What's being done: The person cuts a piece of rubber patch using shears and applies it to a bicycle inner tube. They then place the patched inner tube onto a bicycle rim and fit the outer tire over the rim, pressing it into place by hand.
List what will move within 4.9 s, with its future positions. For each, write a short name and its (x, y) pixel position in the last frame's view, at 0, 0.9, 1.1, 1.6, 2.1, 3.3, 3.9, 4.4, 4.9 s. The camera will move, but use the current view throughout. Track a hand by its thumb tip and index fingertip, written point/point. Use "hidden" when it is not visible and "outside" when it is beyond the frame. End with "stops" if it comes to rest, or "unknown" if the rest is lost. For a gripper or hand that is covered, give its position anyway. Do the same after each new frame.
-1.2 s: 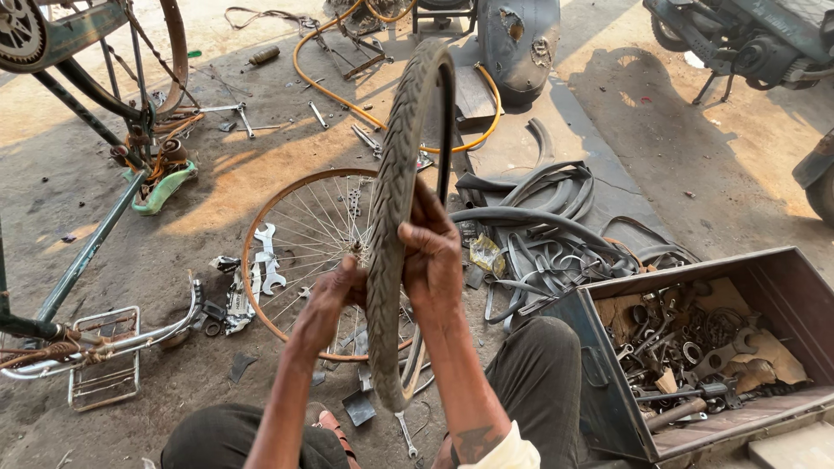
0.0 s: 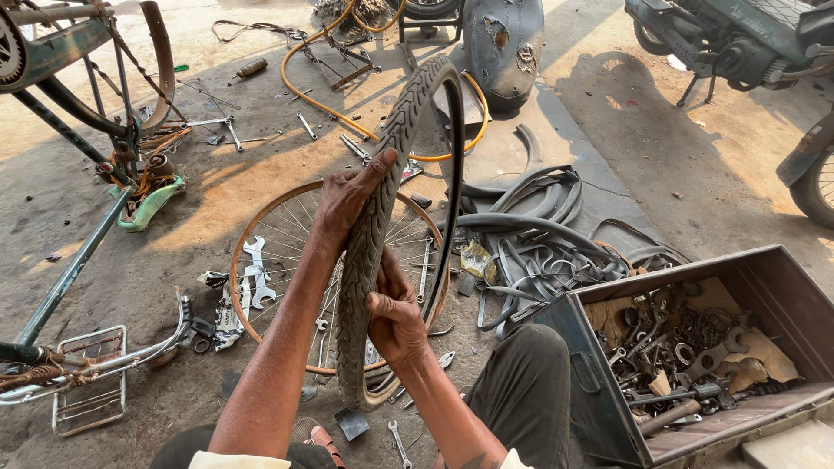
worn black bicycle tire: (375, 228) (420, 226) (426, 225) (379, 228) (402, 229) (368, 231) (389, 231) (372, 226) (380, 233)
left hand: (384, 160)/(379, 195) (389, 238)/(404, 270) (399, 213)/(405, 252) (372, 136)/(384, 177) (374, 260)/(390, 279) (319, 185)/(342, 235) (356, 236)/(380, 262) (354, 194)/(366, 223) (333, 240)/(351, 287)
right hand: (372, 293)/(372, 237) (456, 209)/(445, 167) (462, 221)/(447, 175) (375, 296)/(380, 234) (441, 203)/(435, 160) (370, 294)/(373, 239) (421, 220)/(412, 174) (372, 300)/(365, 245) (393, 247)/(390, 204)

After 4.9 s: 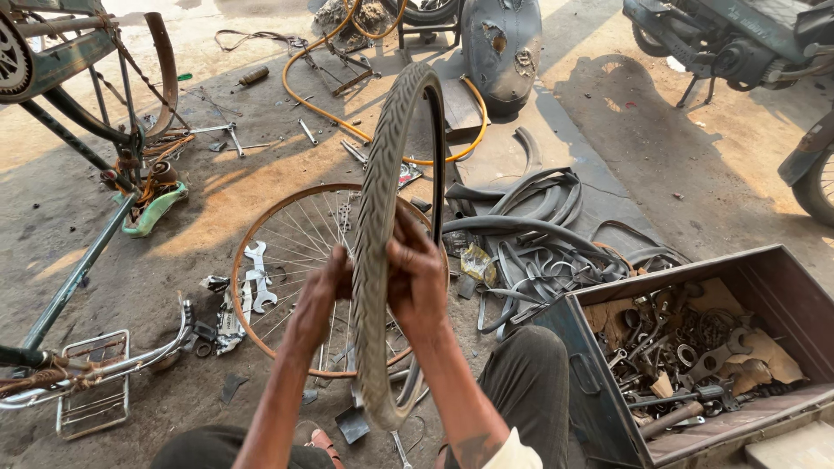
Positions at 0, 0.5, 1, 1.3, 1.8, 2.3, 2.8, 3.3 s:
worn black bicycle tire: (378, 234) (388, 232) (367, 226) (364, 226) (372, 232) (372, 222) (378, 220) (395, 223)
left hand: (331, 242)/(350, 288) (356, 236)/(368, 277) (343, 201)/(353, 242) (324, 199)/(356, 236) (340, 254)/(369, 286) (343, 215)/(361, 247) (338, 218)/(351, 264) (364, 233)/(376, 266)
right hand: (390, 247)/(388, 205) (427, 214)/(414, 170) (370, 304)/(368, 249) (368, 301)/(372, 244) (413, 184)/(404, 149) (390, 263)/(380, 211) (385, 258)/(389, 212) (440, 188)/(428, 150)

